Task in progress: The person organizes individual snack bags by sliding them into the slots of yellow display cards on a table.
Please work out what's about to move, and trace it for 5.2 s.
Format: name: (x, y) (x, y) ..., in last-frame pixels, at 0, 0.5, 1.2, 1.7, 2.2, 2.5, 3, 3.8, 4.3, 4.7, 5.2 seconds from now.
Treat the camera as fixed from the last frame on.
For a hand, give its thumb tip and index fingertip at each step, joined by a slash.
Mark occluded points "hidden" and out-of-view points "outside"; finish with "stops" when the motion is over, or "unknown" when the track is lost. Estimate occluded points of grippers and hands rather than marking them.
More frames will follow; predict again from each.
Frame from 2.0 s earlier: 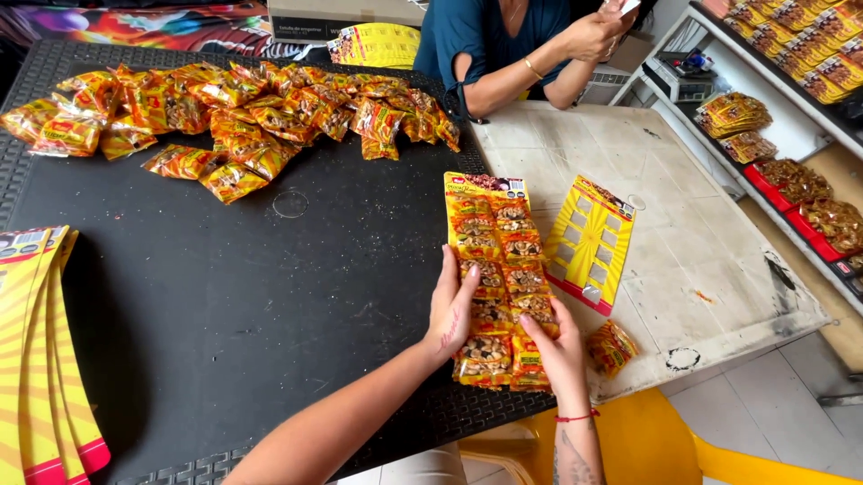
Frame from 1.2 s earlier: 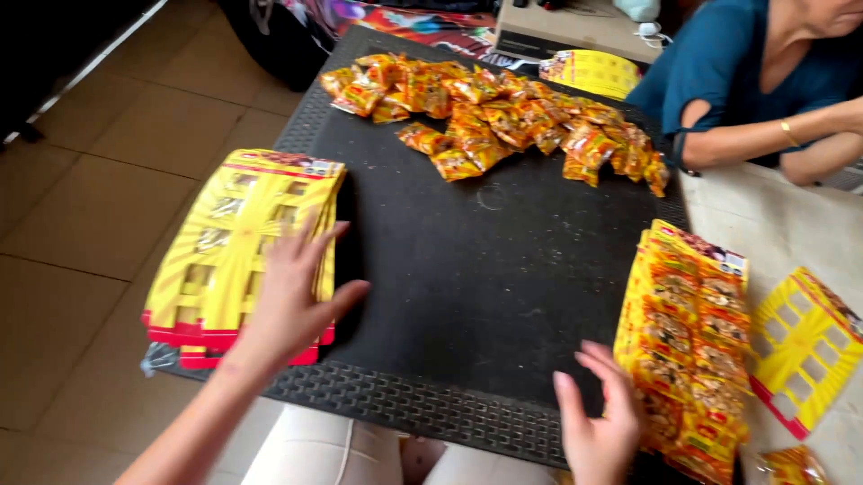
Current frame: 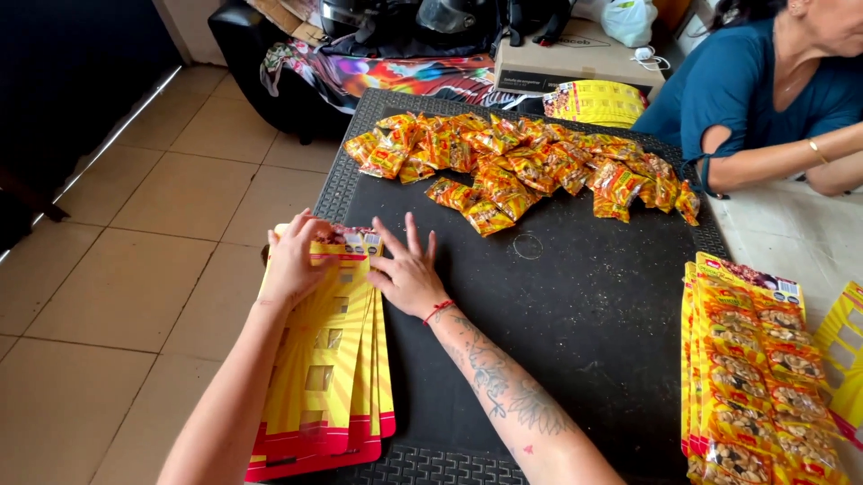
yellow slotted display card: (307, 339) (347, 351) (435, 377) (548, 354) (571, 351) stops
orange snack bag: (449, 193) (449, 193) (449, 193) (455, 191) (596, 424) (573, 463) outside (518, 420) (533, 475) stops
orange snack bag: (487, 217) (487, 217) (487, 217) (487, 217) (487, 217) (487, 217) (487, 217) (487, 217) (529, 282) (546, 432) (536, 447)
right hand: (367, 272)/(368, 263) (360, 275)/(359, 252) outside/(524, 466) (601, 427)/(608, 416) (615, 415)/(578, 392) (584, 446)/(581, 432) outside (502, 440)/(507, 416) (541, 469)/(549, 415) (550, 448)/(556, 423) (560, 434)/(561, 424)

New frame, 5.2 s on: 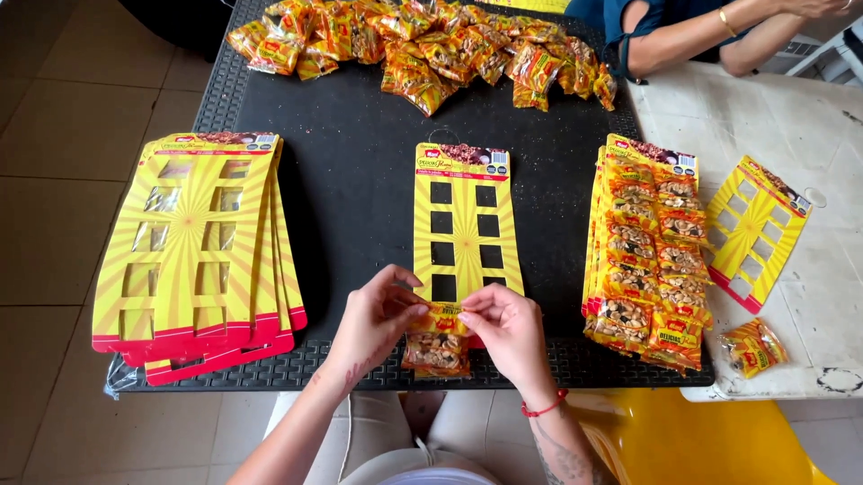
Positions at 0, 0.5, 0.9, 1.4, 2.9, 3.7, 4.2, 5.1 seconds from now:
orange snack bag: (440, 327) (437, 356) (443, 328) (439, 300) (447, 316) stops
orange snack bag: (425, 89) (425, 89) (425, 89) (425, 89) (448, 258) (445, 250) (449, 222) (442, 269)
left hand: (431, 315)/(423, 288) (406, 343)/(433, 333) (434, 317)/(434, 309) (424, 266)/(424, 256) (444, 220)/(441, 218) (440, 214)/(437, 216) (452, 219)/(447, 209) (425, 190)/(416, 170)
right hand: (464, 314)/(465, 305) (443, 361)/(450, 321) (448, 325)/(455, 330) (452, 273)/(457, 272) (462, 215)/(464, 210) (446, 229)/(457, 214) (453, 218)/(464, 206) (429, 246)/(432, 239)

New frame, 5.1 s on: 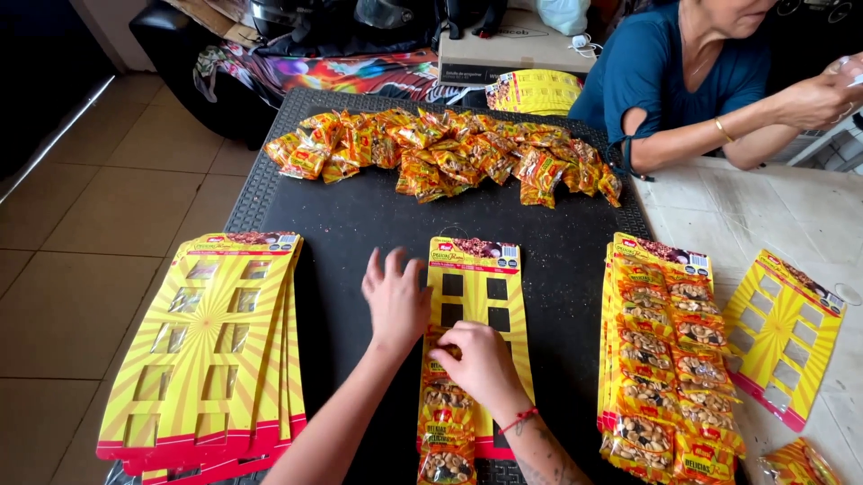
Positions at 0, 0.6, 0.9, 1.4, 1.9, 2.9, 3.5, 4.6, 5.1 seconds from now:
orange snack bag: (446, 370) (449, 392) stops
orange snack bag: (421, 181) (498, 249) (478, 317) (459, 333) (453, 340) (456, 360) (450, 323) (450, 345) (450, 345)
orange snack bag: hidden hidden hidden hidden hidden (441, 316) (421, 357) (438, 286) (432, 301)
orange snack bag: hidden hidden hidden hidden hidden (459, 172) (459, 172) (446, 173) (488, 259)
left hand: (433, 286)/(424, 267) (478, 272)/(482, 254) (472, 321)/(455, 319) (457, 313)/(439, 287) (447, 313)/(437, 288) (445, 267)/(445, 289) (441, 281)/(431, 291) (454, 305)/(445, 281) (448, 308)/(447, 289)
right hand: (433, 347)/(437, 339) (505, 293)/(481, 284) (481, 298)/(475, 297) (461, 325)/(472, 306) (462, 316)/(466, 314) (461, 314)/(458, 297) (450, 306)/(451, 306) (458, 191)/(452, 176) (505, 268)/(541, 251)

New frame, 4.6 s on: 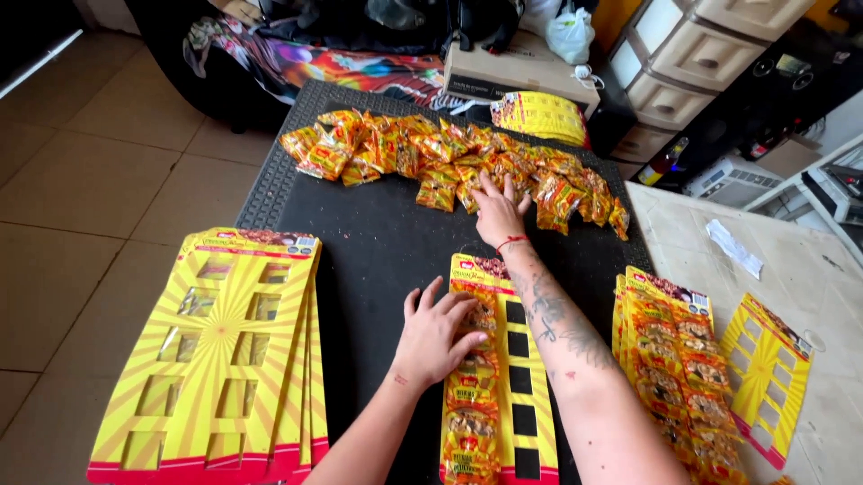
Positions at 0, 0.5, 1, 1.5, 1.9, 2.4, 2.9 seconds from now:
orange snack bag: (473, 310) (480, 328) (516, 337) stops
orange snack bag: (473, 190) (538, 290) outside (537, 475) (526, 457) outside outside
orange snack bag: (436, 189) (436, 189) (436, 189) (436, 189) (436, 189) (487, 300) (540, 436)
left hand: (488, 330)/(474, 303) (489, 335)/(488, 314) outside (496, 329)/(485, 313) (471, 224)/(451, 206) (504, 317)/(481, 286) (544, 424)/(535, 420)
right hand: (482, 210)/(476, 194) (549, 299)/(588, 285) outside (519, 482)/(515, 456) (489, 479)/(491, 450) (572, 458)/(588, 422) (556, 441)/(566, 416)

